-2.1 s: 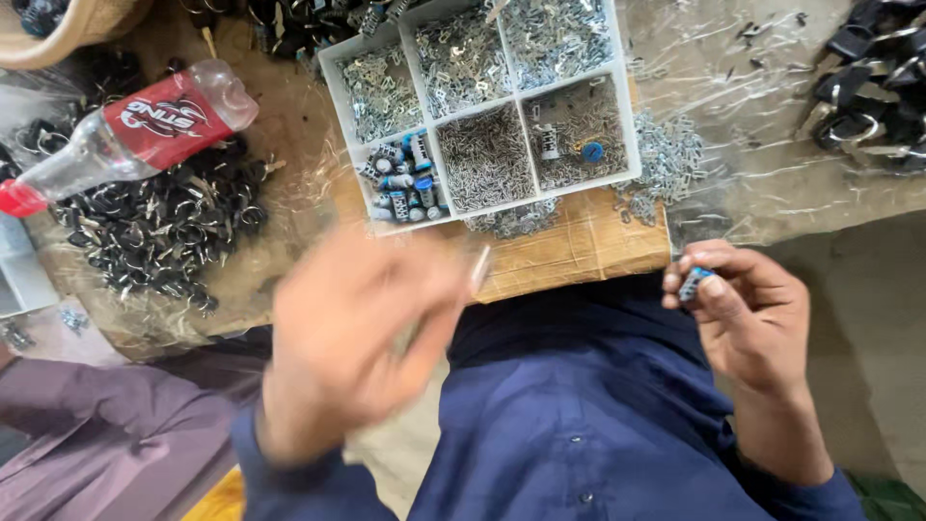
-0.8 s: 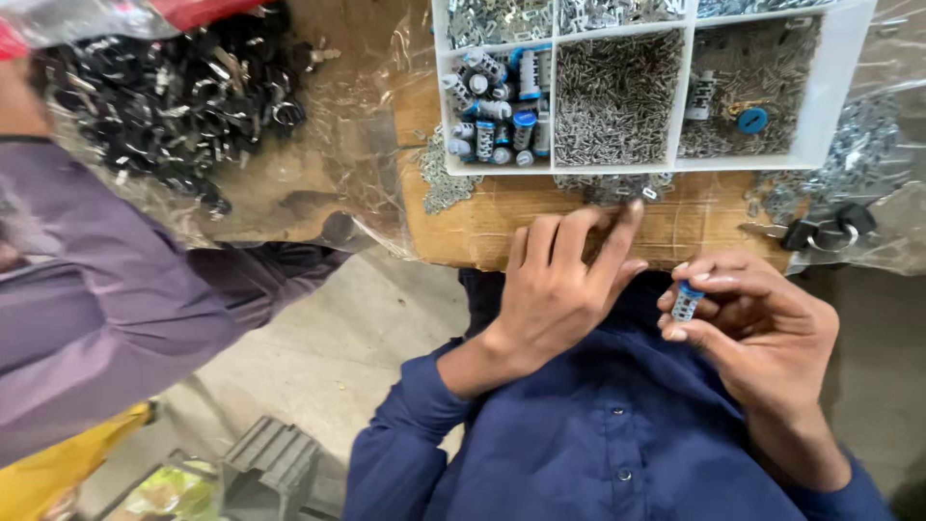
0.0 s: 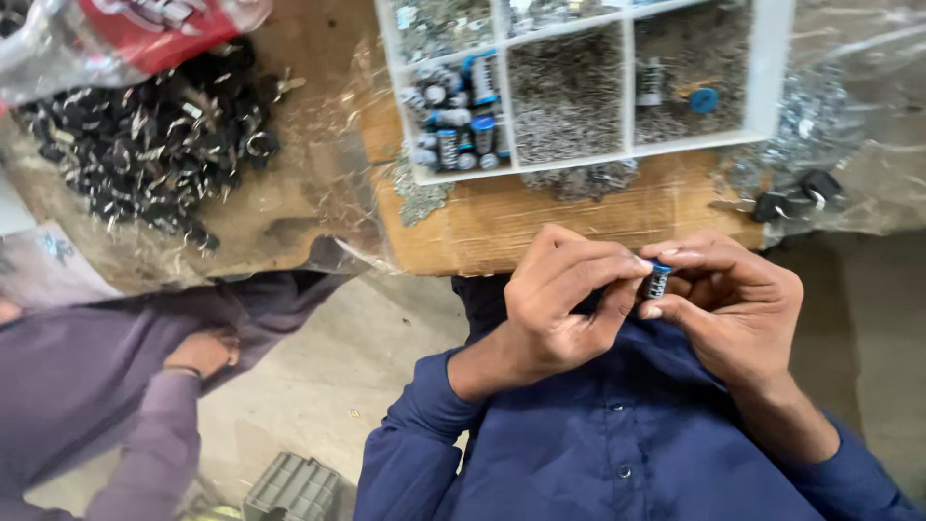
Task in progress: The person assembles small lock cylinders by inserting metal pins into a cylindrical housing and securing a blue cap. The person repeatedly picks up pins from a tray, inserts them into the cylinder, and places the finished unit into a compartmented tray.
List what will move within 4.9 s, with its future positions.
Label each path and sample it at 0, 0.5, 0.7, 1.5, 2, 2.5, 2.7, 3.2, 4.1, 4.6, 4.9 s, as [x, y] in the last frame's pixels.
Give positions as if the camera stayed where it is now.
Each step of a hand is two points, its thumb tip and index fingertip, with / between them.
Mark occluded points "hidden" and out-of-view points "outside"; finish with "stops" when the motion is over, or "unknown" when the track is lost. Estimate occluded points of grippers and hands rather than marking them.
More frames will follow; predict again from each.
grey lock cylinder with blue cap: [657, 281] [696, 288] [726, 299] [671, 277] [656, 280] [673, 296] [662, 289] [651, 285] [752, 295] [680, 267] [638, 294]
left hand: [638, 272]/[641, 263] [679, 262]/[683, 228] [692, 219]/[695, 146] [619, 270]/[628, 259] [627, 305]/[646, 283] [598, 262]/[593, 218] [588, 277]/[596, 245] [554, 284]/[563, 269] [710, 245]/[714, 189] [640, 271]/[648, 259] [599, 310]/[622, 290]
right hand: [651, 300]/[667, 258] [692, 316]/[705, 271] [712, 318]/[738, 279] [666, 302]/[683, 258] [648, 305]/[663, 260] [664, 316]/[678, 279] [657, 314]/[672, 275] [649, 307]/[664, 264] [735, 316]/[758, 278] [678, 292]/[692, 249] [639, 319]/[647, 282]

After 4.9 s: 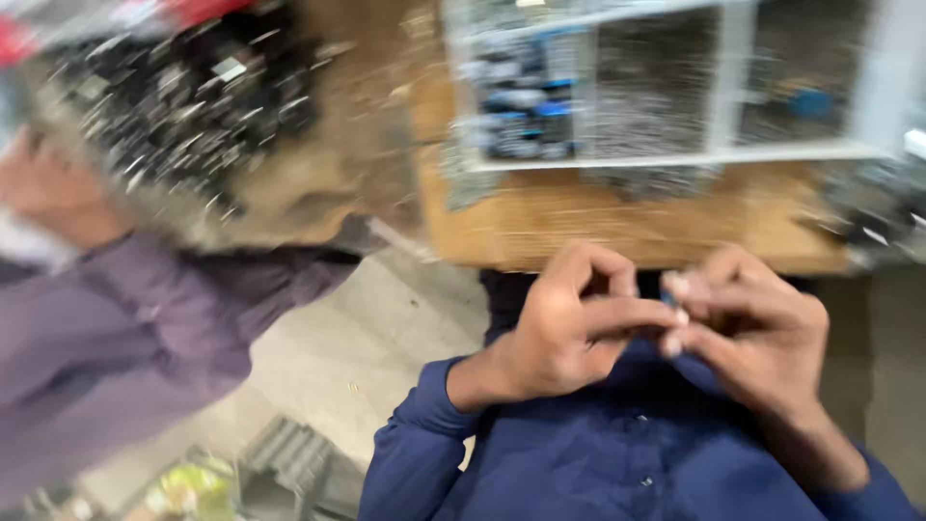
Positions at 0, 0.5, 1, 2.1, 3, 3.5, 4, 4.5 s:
grey lock cylinder with blue cap: [670, 305] [615, 314] [607, 309] [675, 302] [902, 294] [636, 282] hidden hidden
pair of black-headed keys on a ring: [875, 226] [875, 226] [875, 226] [875, 226] [875, 226] [552, 283] hidden hidden
left hand: [630, 321]/[661, 303] [507, 261]/[465, 211] [494, 282]/[491, 257] [592, 275]/[590, 240] [784, 264]/[824, 221] [592, 309]/[571, 292] [374, 13]/outside [575, 139]/[561, 134]
right hand: [668, 332]/[681, 294] [614, 329]/[620, 293] [605, 331]/[611, 293] [666, 316]/[681, 278] [888, 318]/[895, 292] [651, 290]/[647, 269] [691, 127]/[736, 10] [667, 51]/outside

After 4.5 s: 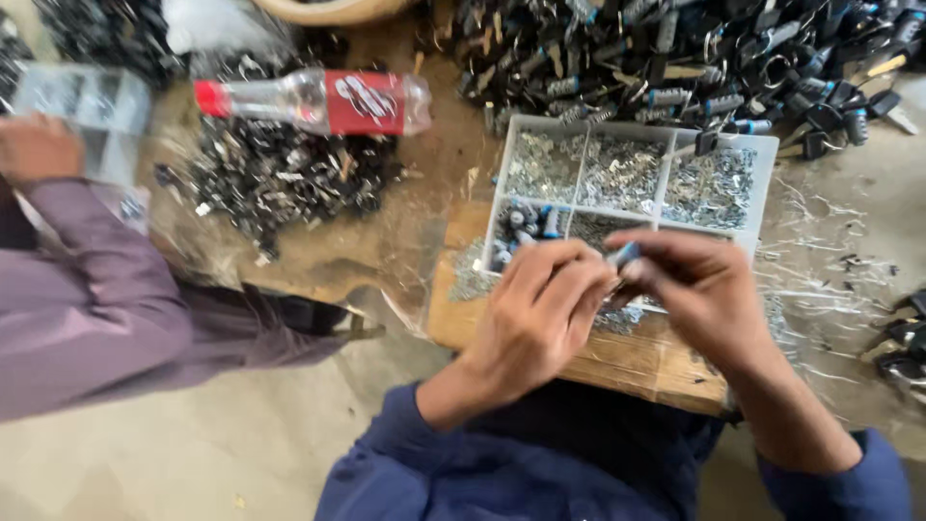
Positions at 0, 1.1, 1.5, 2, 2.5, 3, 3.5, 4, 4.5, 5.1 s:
grey lock cylinder with blue cap: [621, 260] [670, 247] [659, 257] [659, 258] [653, 259] [653, 264] [662, 247] stops
left hand: [590, 282]/[586, 276] [639, 253]/[636, 240] [642, 251]/[626, 242] [642, 254]/[623, 247] [640, 256]/[618, 249] [636, 259]/[619, 251] [627, 254]/[625, 238] [637, 248]/[635, 241] [635, 253]/[635, 234] [631, 251]/[624, 235]
right hand: [635, 263]/[621, 235] [662, 264]/[686, 230] [653, 267]/[677, 250] [652, 270]/[677, 256] [645, 274]/[669, 256] [647, 273]/[672, 257] [657, 256]/[675, 237] [654, 258]/[672, 239] [663, 259]/[674, 241] [657, 270]/[674, 242]

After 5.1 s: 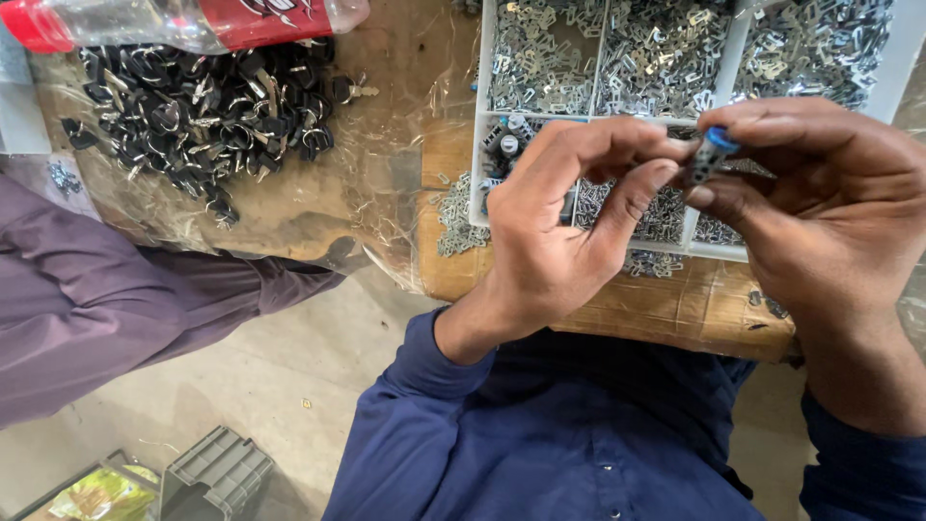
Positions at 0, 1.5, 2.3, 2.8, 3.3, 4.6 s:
grey lock cylinder with blue cap: [709, 155] [711, 143] [701, 167] [714, 144] [698, 160] [696, 187]
left hand: [664, 171]/[653, 147] [656, 163]/[641, 147] [660, 176]/[626, 165] [656, 176]/[649, 154] [668, 170]/[649, 157] [672, 183]/[619, 190]
right hand: [704, 182]/[738, 137] [709, 159]/[733, 130] [692, 188]/[738, 153] [707, 169]/[744, 125] [690, 183]/[728, 145] [681, 199]/[741, 182]

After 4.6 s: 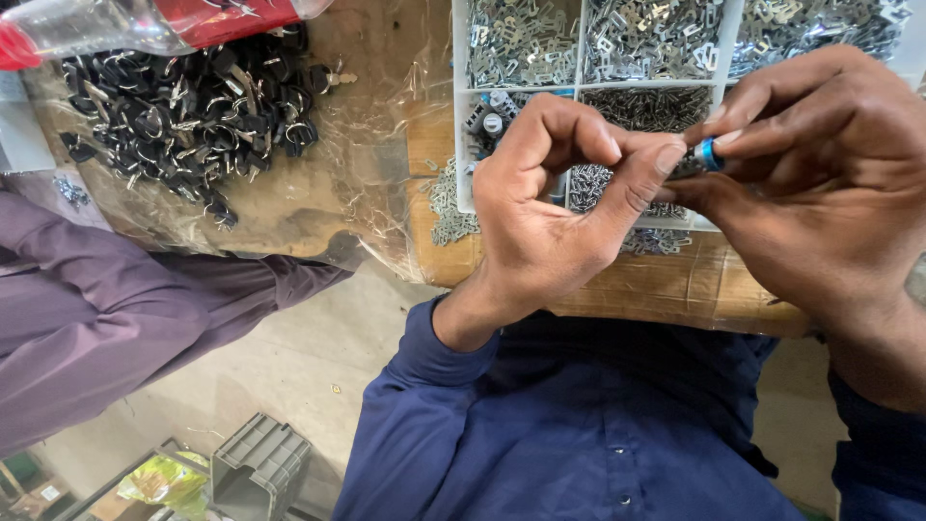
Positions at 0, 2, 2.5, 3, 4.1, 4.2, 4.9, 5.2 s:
grey lock cylinder with blue cap: [694, 158] [856, 436] [839, 397] outside [754, 382] [761, 373] [768, 386] [742, 378]
right hand: [679, 172]/[745, 150] [819, 446]/[879, 431] [812, 407]/[860, 391] [890, 391]/outside [738, 397]/[779, 365] [743, 392]/[784, 362] [749, 404]/[790, 374] [724, 394]/[758, 362]

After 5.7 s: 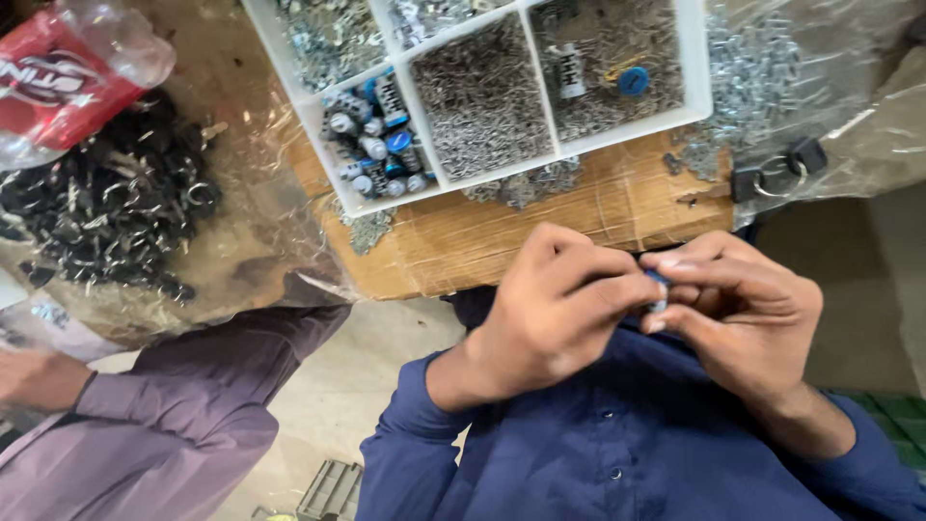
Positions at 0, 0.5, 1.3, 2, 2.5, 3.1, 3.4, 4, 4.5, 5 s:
grey lock cylinder with blue cap: [655, 291] [732, 312] [559, 359] [578, 329] [608, 307] [613, 360] [726, 321] [656, 302] [600, 334] [615, 331]
left hand: [618, 309]/[639, 294] [648, 256]/[646, 209] [510, 353]/[502, 325] [472, 293]/[426, 246] [477, 312]/[468, 306] [604, 369]/[602, 341] [664, 262]/[665, 214] [613, 319]/[618, 311] [522, 337]/[492, 292] [500, 377]/[509, 333]
right hand: [655, 313]/[667, 270] [713, 327]/[741, 286] [568, 372]/[556, 335] [575, 344]/[570, 307] [605, 327]/[608, 284] [625, 370]/[619, 325] [708, 345]/[732, 297] [654, 328]/[667, 276] [608, 362]/[601, 318] [622, 354]/[623, 312]

